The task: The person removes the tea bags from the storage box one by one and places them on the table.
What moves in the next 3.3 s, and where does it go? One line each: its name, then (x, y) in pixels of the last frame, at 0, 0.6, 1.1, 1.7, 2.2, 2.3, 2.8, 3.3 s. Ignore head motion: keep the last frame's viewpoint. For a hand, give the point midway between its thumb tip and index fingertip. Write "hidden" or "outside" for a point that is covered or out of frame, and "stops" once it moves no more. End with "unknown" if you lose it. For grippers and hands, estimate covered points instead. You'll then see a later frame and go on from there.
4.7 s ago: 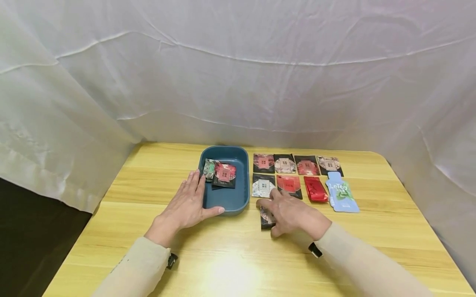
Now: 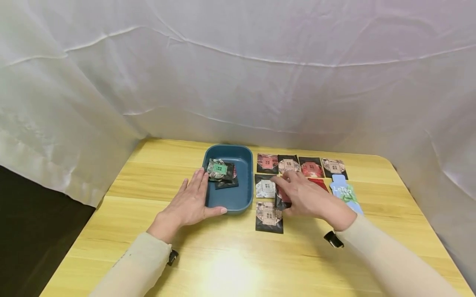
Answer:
pink and black tea bag: (283, 196) (296, 216) (296, 218) (292, 219) (292, 219) (292, 219) (292, 219) (296, 222)
right hand: (278, 195) (292, 215) (293, 218) (289, 220) (289, 220) (289, 220) (286, 215) (241, 173)

